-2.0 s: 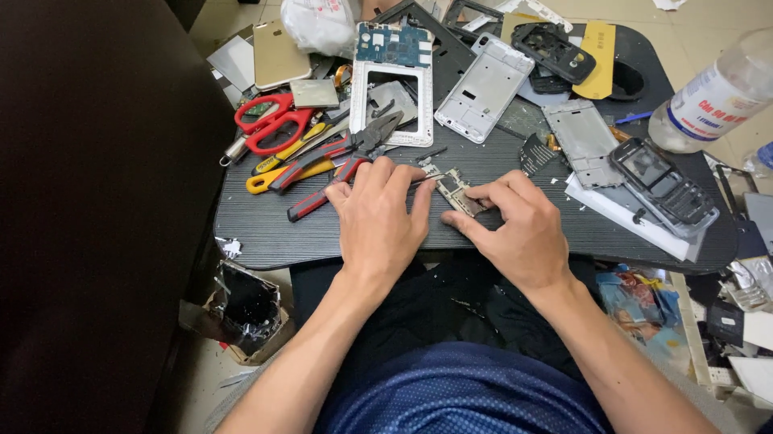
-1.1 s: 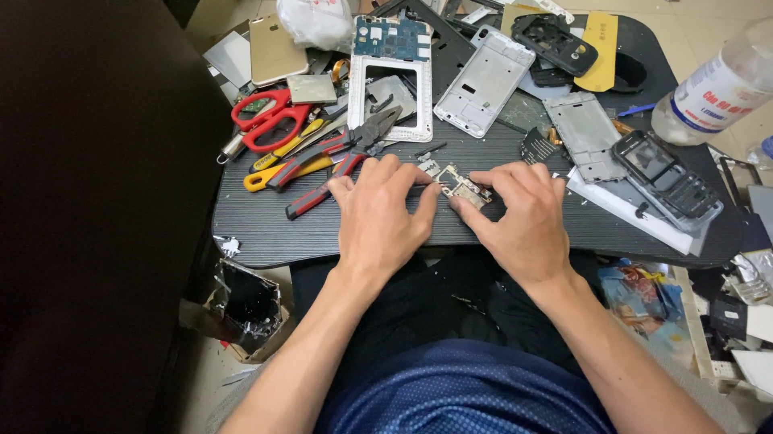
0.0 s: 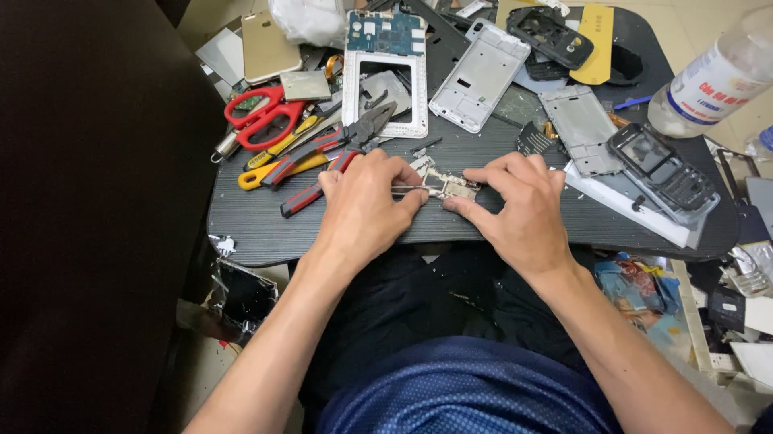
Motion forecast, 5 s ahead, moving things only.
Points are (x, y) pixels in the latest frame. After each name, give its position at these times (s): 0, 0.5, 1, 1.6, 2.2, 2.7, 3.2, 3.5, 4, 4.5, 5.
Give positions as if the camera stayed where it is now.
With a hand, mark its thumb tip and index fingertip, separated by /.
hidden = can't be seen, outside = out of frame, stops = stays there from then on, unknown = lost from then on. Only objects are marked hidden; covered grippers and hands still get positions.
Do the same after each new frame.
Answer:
small phone circuit board: (449, 186) (449, 187) (449, 186) (465, 184) stops
curved metal tweezers: (406, 188) (407, 192) (412, 198) (409, 196) (428, 164) (426, 172) (421, 198) (421, 209) (416, 203) (424, 202) (433, 201)
left hand: (416, 200)/(415, 191) (420, 204)/(417, 194) (427, 205)/(423, 204) (420, 199)/(413, 197) (429, 169)/(425, 161) (435, 179)/(425, 172) (431, 202)/(418, 211) (427, 214)/(407, 223) (429, 209)/(412, 209) (426, 196)/(419, 195) (433, 204)/(425, 203)
right hand: (448, 200)/(464, 175) (448, 204)/(463, 177) (461, 191)/(465, 176) (488, 202)/(454, 173) (456, 202)/(463, 177) (455, 193)/(464, 176) (467, 207)/(467, 166) (464, 203)/(465, 163) (458, 203)/(462, 163) (460, 210)/(461, 169) (456, 204)/(463, 166)

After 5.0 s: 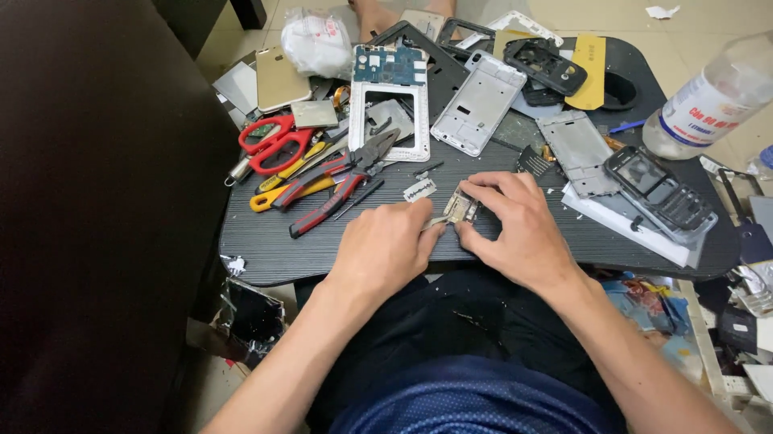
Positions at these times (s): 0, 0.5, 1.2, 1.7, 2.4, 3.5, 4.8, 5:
curved metal tweezers: (431, 223) (418, 211) hidden hidden hidden (424, 185) stops
left hand: (431, 227)/(424, 225) (423, 225)/(417, 211) (445, 183)/(425, 185) (438, 180)/(419, 182) (445, 181)/(420, 189) (440, 183)/(420, 181) (428, 182)/(412, 186) (431, 184)/(414, 189)
right hand: (454, 226)/(461, 190) (472, 221)/(464, 186) (447, 223)/(462, 179) (452, 226)/(460, 176) (451, 229)/(458, 180) (465, 199)/(469, 177) stops

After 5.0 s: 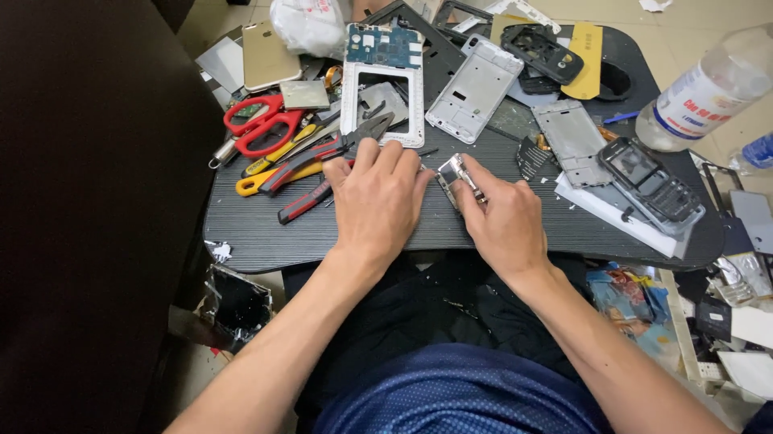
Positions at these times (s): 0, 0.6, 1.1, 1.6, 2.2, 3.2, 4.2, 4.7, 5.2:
curved metal tweezers: (424, 170) hidden hidden (417, 159) (422, 165) (421, 165) (420, 189) (417, 197) (417, 199)
left hand: (429, 168)/(411, 173) (430, 171)/(414, 174) (433, 169)/(415, 174) (426, 157)/(407, 152) (429, 163)/(415, 164) (432, 169)/(423, 162) (433, 193)/(423, 190) (432, 197)/(423, 194) (432, 198)/(421, 200)
right hand: (459, 186)/(464, 160) (462, 184)/(467, 158) (459, 185)/(466, 158) (468, 181)/(472, 157) (466, 185)/(458, 161) (478, 176)/(442, 156) (461, 199)/(451, 165) stops

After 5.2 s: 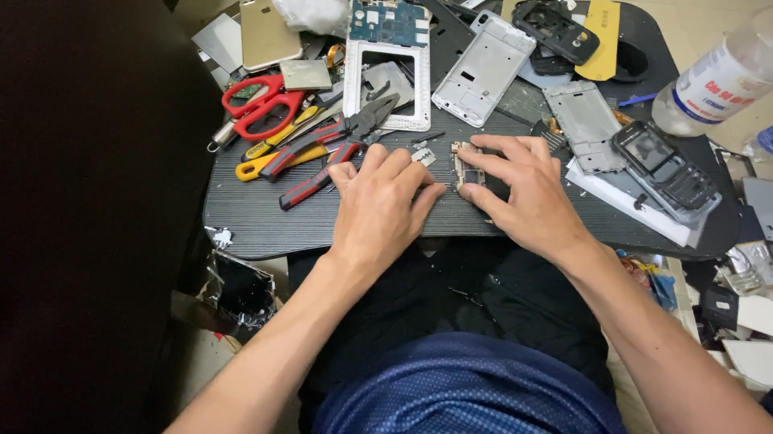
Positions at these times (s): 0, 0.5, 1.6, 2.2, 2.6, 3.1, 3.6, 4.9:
curved metal tweezers: (422, 187) (422, 186) (417, 175) (423, 167) hidden hidden hidden hidden
left hand: (437, 186)/(425, 188) (438, 186)/(424, 186) (443, 177)/(426, 176) (434, 165)/(423, 164) (430, 163)/(418, 161) (436, 168)/(421, 172) stops
right hand: (465, 186)/(456, 151) (467, 186)/(456, 152) (460, 183)/(459, 154) (454, 192)/(457, 152) stops

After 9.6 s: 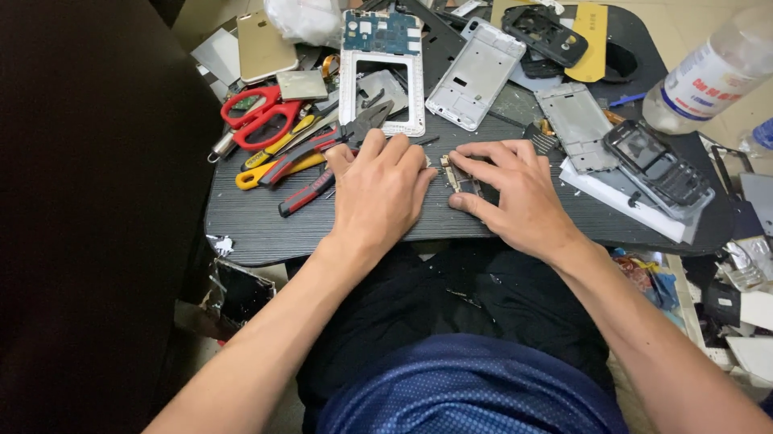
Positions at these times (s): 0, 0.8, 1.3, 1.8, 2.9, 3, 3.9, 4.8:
left hand: (433, 165)/(416, 170) (438, 160)/(417, 163) (433, 167)/(406, 174) (435, 171)/(410, 181) (422, 179)/(409, 188) (422, 180)/(409, 188) (423, 181)/(413, 184) (430, 183)/(412, 190)

